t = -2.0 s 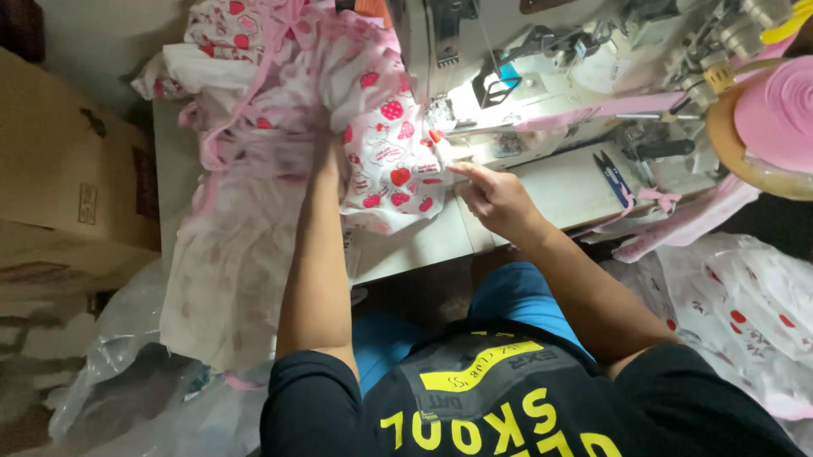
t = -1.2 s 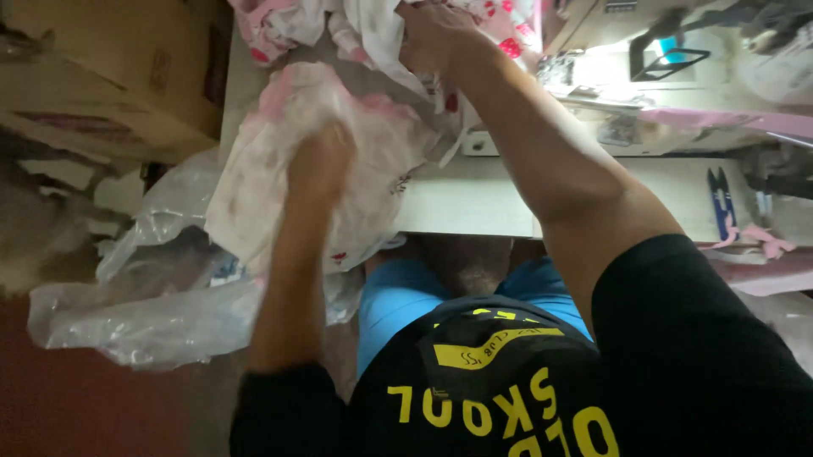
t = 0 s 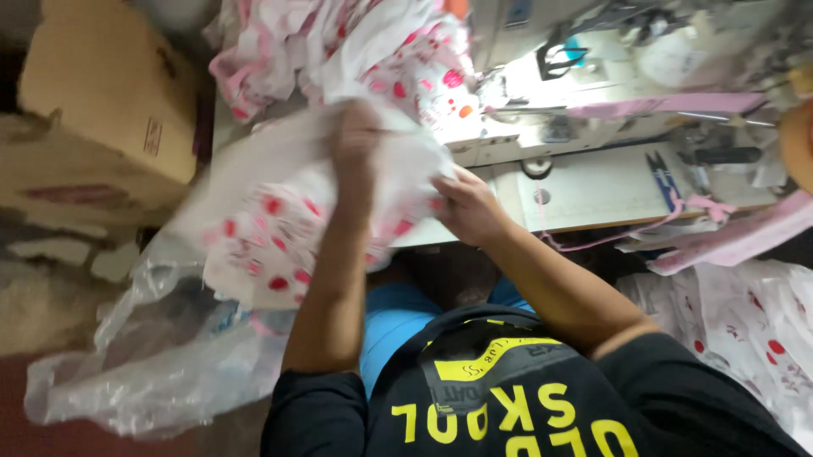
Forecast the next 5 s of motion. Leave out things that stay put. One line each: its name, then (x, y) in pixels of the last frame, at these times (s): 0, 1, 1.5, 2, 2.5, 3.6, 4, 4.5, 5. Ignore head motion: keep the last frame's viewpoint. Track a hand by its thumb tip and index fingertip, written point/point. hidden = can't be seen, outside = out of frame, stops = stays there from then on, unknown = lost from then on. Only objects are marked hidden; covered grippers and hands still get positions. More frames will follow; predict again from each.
white strawberry-print baby shirt: (318, 184) (473, 171) (454, 158) (463, 139) (439, 78) (432, 59) (432, 59) (432, 59) hidden
white strawberry-print baby shirt: hidden (343, 181) (343, 181) (343, 181) (343, 181) (308, 202) (470, 189) (490, 161) (468, 139)
left hand: (364, 129)/(377, 141) (427, 200)/(428, 179) (413, 100)/(415, 91) (431, 192)/(455, 160) (407, 89)/(439, 61) (358, 141)/(348, 140) (480, 142)/(477, 116) (451, 194)/(459, 178) (423, 109)/(408, 89)
right hand: (430, 202)/(426, 183) (524, 187)/(529, 195) (495, 174)/(497, 178) (512, 179)/(509, 155) (496, 127)/(488, 123) (412, 219)/(410, 193) (516, 193)/(512, 196) (523, 189)/(520, 190) (505, 204)/(504, 210)

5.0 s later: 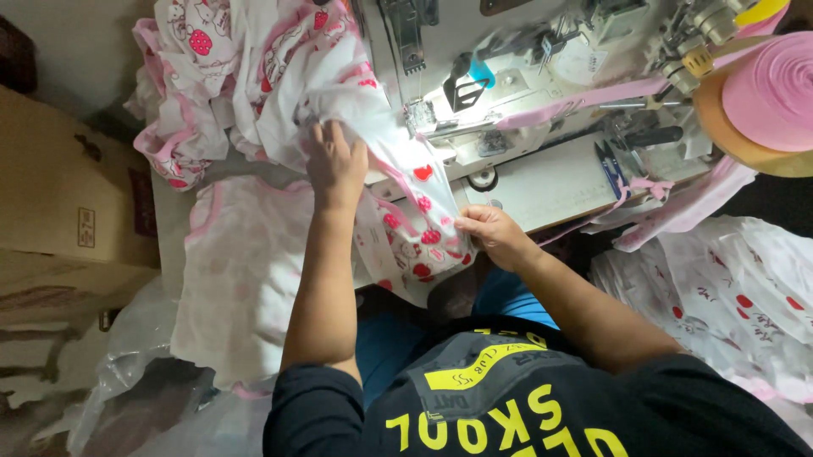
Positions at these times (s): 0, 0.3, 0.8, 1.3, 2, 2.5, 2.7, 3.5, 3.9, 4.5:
white strawberry-print baby shirt: (387, 184) (391, 193) (385, 176) (350, 128) (295, 167) (295, 167) (295, 167) hidden hidden hidden
white strawberry-print baby shirt: (241, 273) (241, 273) (241, 273) (241, 273) (234, 286) (201, 308) (362, 248) (405, 207) (394, 203) (390, 189)
left hand: (357, 144)/(337, 129) (346, 145)/(330, 122) (372, 223)/(388, 197) (332, 123)/(349, 103) (327, 296)/(335, 295) (270, 213)/(272, 215) (402, 196)/(403, 167) (372, 227)/(364, 221) (359, 137)/(333, 118) (388, 238)/(391, 209)
right hand: (454, 224)/(454, 229) (452, 215)/(442, 206) (454, 207)/(442, 179) (427, 162)/(422, 159) (336, 252)/(319, 240) (371, 240)/(371, 222) (441, 225)/(436, 225) (465, 221)/(466, 225) (445, 211)/(449, 217) (455, 211)/(453, 187)

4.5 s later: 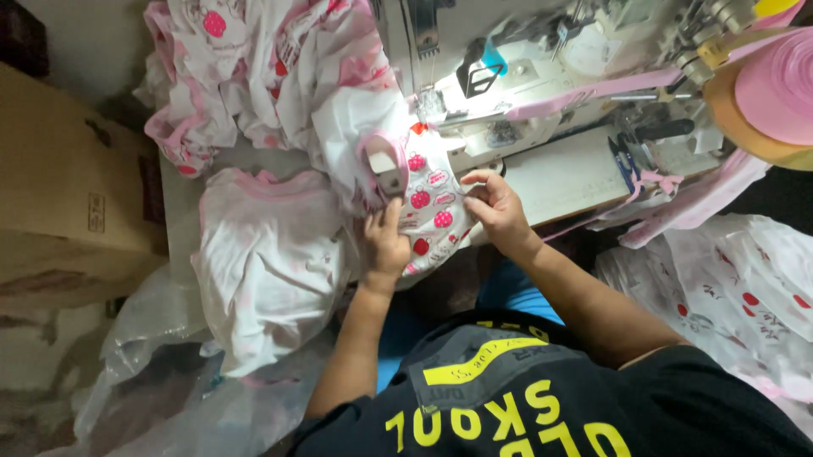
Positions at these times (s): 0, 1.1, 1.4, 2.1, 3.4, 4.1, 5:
white strawberry-print baby shirt: (400, 178) (337, 113) (333, 124) (354, 132) (354, 132) (354, 132) hidden
white strawberry-print baby shirt: (273, 260) (273, 260) (273, 260) (265, 264) (450, 226) (422, 202) (414, 187)
left hand: (396, 229)/(400, 199) (254, 33)/outside (263, 124)/(257, 130) (337, 295)/(324, 291) (442, 176)/(436, 147) (381, 197)/(367, 186) (408, 235)/(415, 196)
right hand: (463, 202)/(461, 178) (465, 197)/(453, 183) (448, 222)/(436, 207) (339, 250)/(326, 246) (494, 207)/(494, 211) (483, 212)/(483, 217) (468, 218)/(465, 201)

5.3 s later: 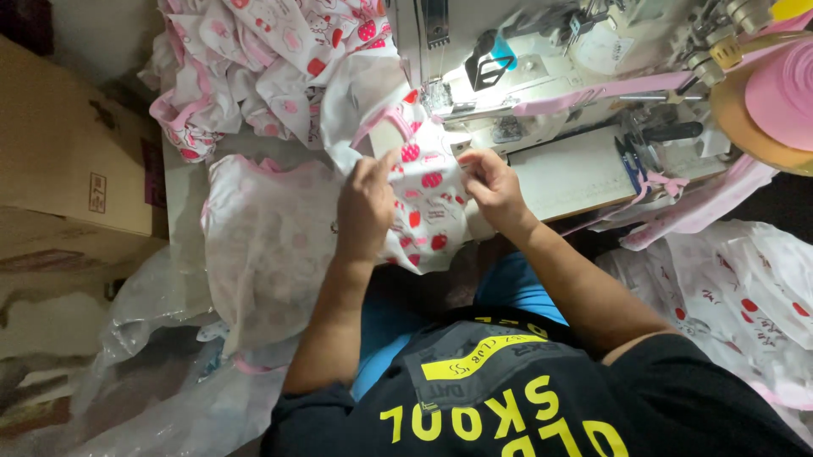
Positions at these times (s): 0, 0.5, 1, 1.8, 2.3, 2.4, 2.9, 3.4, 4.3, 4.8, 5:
white strawberry-print baby shirt: (406, 171) (372, 129) (357, 121) (357, 121) (357, 121) (357, 121) (357, 121) (357, 121) hidden hidden hidden
white strawberry-print baby shirt: (269, 248) (269, 248) (251, 236) (242, 248) (212, 288) (225, 293) (432, 233) (434, 197) (415, 166) (400, 168) (397, 147)
left hand: (378, 184)/(397, 149) (343, 111)/(349, 64) (273, 253)/(265, 235) (317, 249)/(320, 248) (155, 264)/(138, 267) (226, 208)/(227, 206) (424, 158)/(419, 129) (404, 213)/(403, 185) (398, 178)/(396, 149) (376, 198)/(395, 169) (360, 144)/(380, 119)
right hand: (465, 179)/(459, 159) (437, 147)/(434, 143) (316, 191)/(309, 183) (324, 205)/(301, 204) (286, 212)/(274, 193) (357, 224)/(345, 204) (471, 202)/(468, 204) (476, 197)/(475, 202) (464, 208)/(455, 185) (461, 185)/(452, 164) (450, 158)/(439, 152)

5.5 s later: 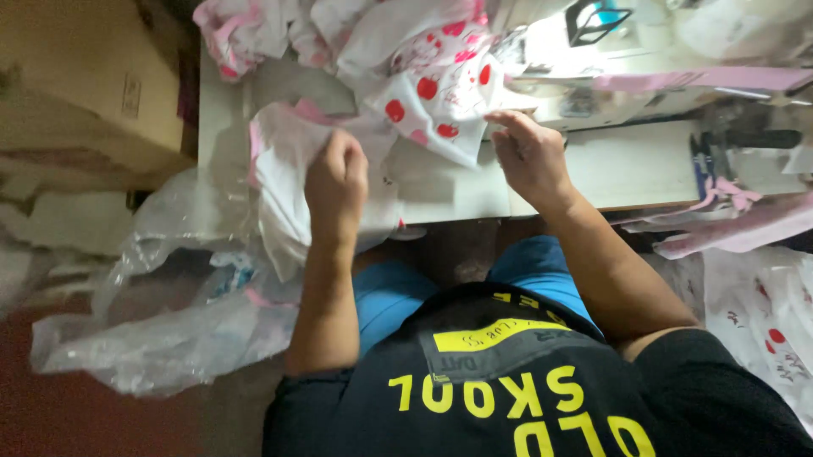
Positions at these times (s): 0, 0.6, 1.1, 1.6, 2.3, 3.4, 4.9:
white strawberry-print baby shirt: (299, 178) (313, 185) (322, 163) (304, 169) (476, 186) (452, 148) (433, 106)
left hand: (365, 154)/(363, 156) (337, 218)/(335, 220) (290, 144)/(289, 144) (297, 55)/(303, 67) (486, 120)/(473, 84) (437, 52)/(401, 35) (377, 123)/(374, 109)
right hand: (496, 141)/(482, 123) (365, 163)/(350, 166) (347, 122)/(346, 101) (440, 207)/(439, 192) (534, 188)/(526, 188) (506, 177)/(510, 186) (495, 138)/(491, 118)

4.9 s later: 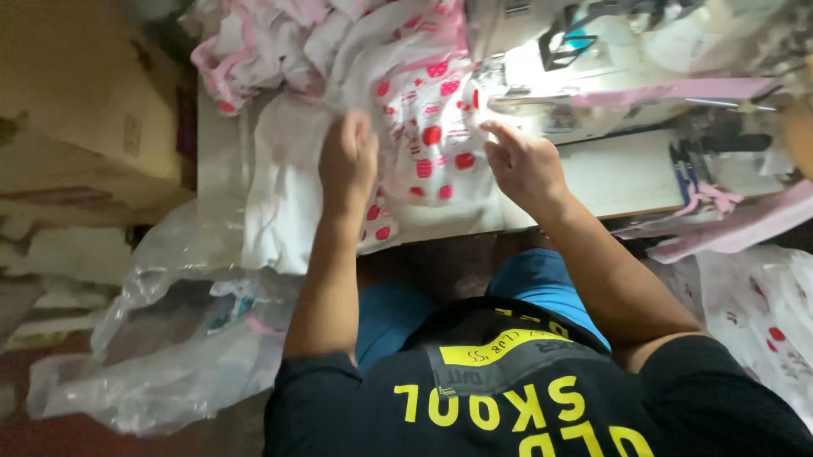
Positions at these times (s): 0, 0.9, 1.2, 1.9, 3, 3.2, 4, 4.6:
white strawberry-print baby shirt: (426, 121) (416, 46) (416, 46) (416, 46) (416, 46) (416, 46) hidden hidden
white strawberry-print baby shirt: (286, 184) (300, 194) (305, 204) (458, 171) (461, 192) (470, 179) (452, 168) (450, 169)
left hand: (372, 140)/(368, 126) (318, 206)/(312, 202) (259, 219)/(264, 212) (492, 147)/(498, 139) (481, 139)/(473, 100) (477, 126)/(468, 86) (432, 102)/(411, 92) (461, 195)/(464, 147)
right hand: (487, 147)/(481, 129) (335, 173)/(331, 144) (320, 174)/(304, 148) (505, 180)/(503, 151) (518, 190)/(514, 192) (520, 178)/(517, 177) (501, 191)/(498, 199) (527, 182)/(524, 175)

